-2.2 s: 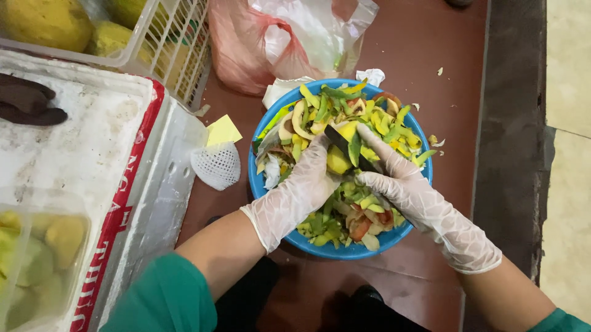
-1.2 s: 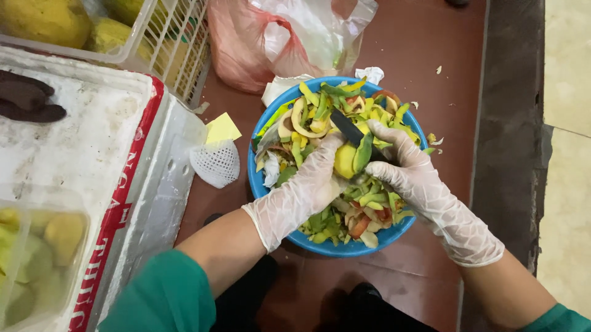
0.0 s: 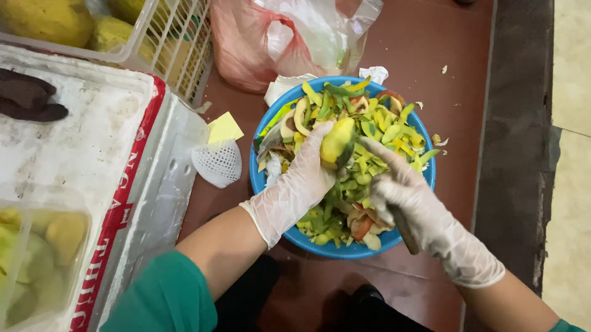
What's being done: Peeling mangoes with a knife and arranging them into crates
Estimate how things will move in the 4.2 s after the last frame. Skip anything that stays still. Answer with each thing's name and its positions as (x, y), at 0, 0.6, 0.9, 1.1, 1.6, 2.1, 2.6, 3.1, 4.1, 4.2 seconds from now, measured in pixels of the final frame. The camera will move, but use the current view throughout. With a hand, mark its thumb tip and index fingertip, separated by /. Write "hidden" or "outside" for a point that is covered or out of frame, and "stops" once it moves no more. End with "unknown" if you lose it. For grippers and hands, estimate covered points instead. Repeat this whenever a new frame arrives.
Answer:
black-bladed knife: (388, 196) (359, 179) (359, 169) (360, 162) (366, 161) (368, 160) (376, 166) (378, 165) (392, 164) (395, 171)
yellow-fleshed mango: (338, 144) (339, 147) (343, 147) (347, 148) (349, 146) (351, 146) (349, 148) (352, 156) (356, 163) (355, 160)
left hand: (333, 122)/(340, 131) (328, 122)/(360, 120) (335, 122)/(366, 121) (338, 124)/(368, 121) (340, 119)/(368, 117) (347, 118)/(375, 114) (346, 117)/(373, 111) (351, 129)/(368, 125) (361, 139)/(367, 142) (360, 135)/(365, 137)
right hand: (371, 182)/(362, 153) (343, 193)/(355, 133) (346, 182)/(358, 129) (348, 183)/(357, 140) (357, 176)/(363, 134) (368, 176)/(368, 134) (361, 176)/(365, 129) (365, 172)/(372, 123) (383, 158)/(380, 129) (388, 162)/(381, 128)

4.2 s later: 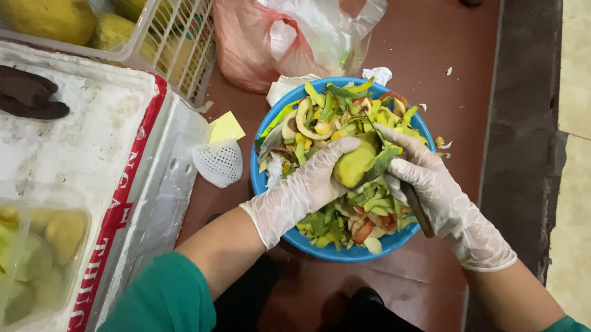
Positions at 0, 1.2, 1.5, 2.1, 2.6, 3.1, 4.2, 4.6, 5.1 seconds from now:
black-bladed knife: (397, 173) (396, 174) (400, 176) (391, 185) (361, 190) (361, 178) (383, 165) (387, 167) (389, 173)
yellow-fleshed mango: (356, 162) (352, 172) (350, 171) (339, 150) (339, 157) (341, 157) (363, 154) (364, 157) (364, 163)
left hand: (362, 137)/(367, 139) (363, 155)/(371, 153) (354, 154)/(376, 161) (336, 129)/(348, 136) (346, 128)/(353, 132) (340, 131)/(349, 136) (353, 111)/(372, 115) (363, 126)/(352, 121) (371, 129)/(366, 121)
right hand: (390, 164)/(384, 130) (402, 169)/(386, 156) (413, 166)/(391, 173) (402, 164)/(379, 180) (341, 206)/(353, 145) (345, 196)/(355, 149) (372, 173)/(379, 138) (382, 180)/(386, 134) (378, 169)/(385, 139)

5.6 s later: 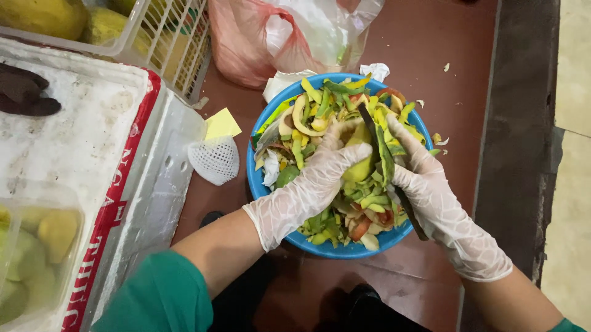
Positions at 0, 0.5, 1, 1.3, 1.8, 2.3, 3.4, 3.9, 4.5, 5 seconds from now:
black-bladed knife: (388, 169) (396, 170) (400, 173) (396, 171) (396, 178) (357, 185) (360, 171) (366, 172) (374, 175) (381, 176)
yellow-fleshed mango: (359, 155) (360, 156) (359, 157) (358, 160) (343, 153) (336, 151) (341, 153) (345, 158) (347, 158) (352, 157)
left hand: (381, 145)/(367, 118) (369, 153)/(364, 134) (357, 143)/(361, 134) (357, 149)/(361, 137) (342, 135)/(346, 128) (337, 132)/(343, 126) (336, 138)/(347, 129) (346, 137)/(342, 130) (359, 151)/(344, 123) (363, 155)/(350, 123)
right hand: (377, 163)/(384, 129) (392, 169)/(387, 134) (398, 167)/(384, 138) (398, 166)/(392, 151) (402, 149)/(383, 174) (345, 202)/(355, 145) (357, 185)/(362, 144) (351, 176)/(363, 136) (363, 180)/(369, 140) (370, 170)/(373, 143)

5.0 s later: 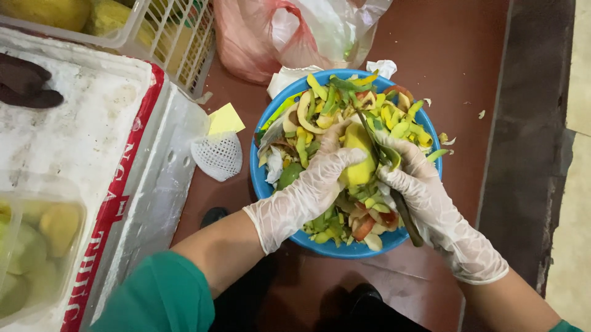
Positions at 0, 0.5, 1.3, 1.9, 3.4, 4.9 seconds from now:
black-bladed knife: (389, 175) (394, 177) (398, 181) (363, 184) (380, 174) (389, 179)
yellow-fleshed mango: (358, 156) (360, 158) (346, 154) (341, 152) (347, 156) (355, 161)
left hand: (370, 154)/(357, 120) (376, 151)/(365, 118) (347, 124)/(353, 127) (342, 124)/(351, 125) (339, 126)/(342, 124) (357, 128)/(359, 133)
right hand: (377, 169)/(381, 142) (383, 169)/(381, 141) (399, 166)/(383, 156) (345, 196)/(357, 140) (372, 185)/(373, 133) (380, 173)/(379, 142)

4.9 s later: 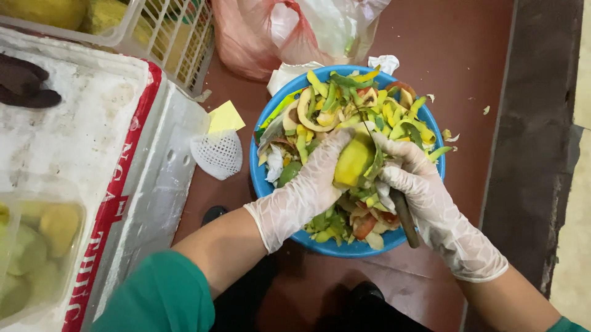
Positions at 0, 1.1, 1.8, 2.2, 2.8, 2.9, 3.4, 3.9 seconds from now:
black-bladed knife: (390, 177) (368, 193) (368, 166) (373, 171) (383, 173) (383, 168) (403, 182) (375, 184)
yellow-fleshed mango: (355, 159) (334, 149) (349, 156) (344, 149) (348, 154) (351, 160) (351, 161) (339, 145)
left hand: (357, 126)/(359, 130) (333, 119)/(343, 128) (339, 119)/(346, 125) (340, 117)/(342, 120) (337, 122)/(350, 128) (341, 126)/(353, 131) (336, 128)/(346, 135) (329, 117)/(340, 124)
right hand: (380, 171)/(379, 140) (364, 195)/(374, 156) (346, 179)/(369, 120) (352, 182)/(372, 127) (375, 179)/(377, 130) (374, 174)/(375, 126) (388, 172)/(390, 130) (356, 198)/(373, 137)

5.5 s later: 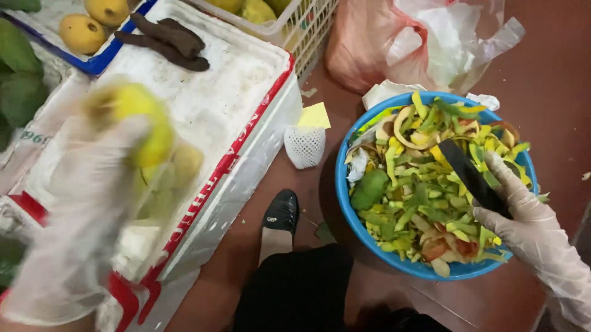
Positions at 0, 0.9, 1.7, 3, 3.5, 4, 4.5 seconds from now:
black-bladed knife: (482, 192) (495, 191) (557, 219) (480, 222) (479, 209) (446, 206) (421, 199)
yellow-fleshed mango: (134, 122) (158, 166) stops
small green mango: (370, 189) (370, 189) (372, 177) (455, 174) (458, 184) (429, 186) (396, 194)
left hand: (148, 128)/(124, 85) (326, 158)/(325, 157) (381, 195)/(361, 150) (465, 203)/(477, 157) (459, 211)/(473, 172) (427, 208)/(437, 169) (407, 212)/(408, 173)
right hand: (475, 213)/(491, 154) (486, 204)/(517, 150) (547, 216)/(567, 172) (473, 243)/(508, 170) (475, 224)/(483, 173) (441, 223)/(451, 175) (413, 201)/(418, 180)

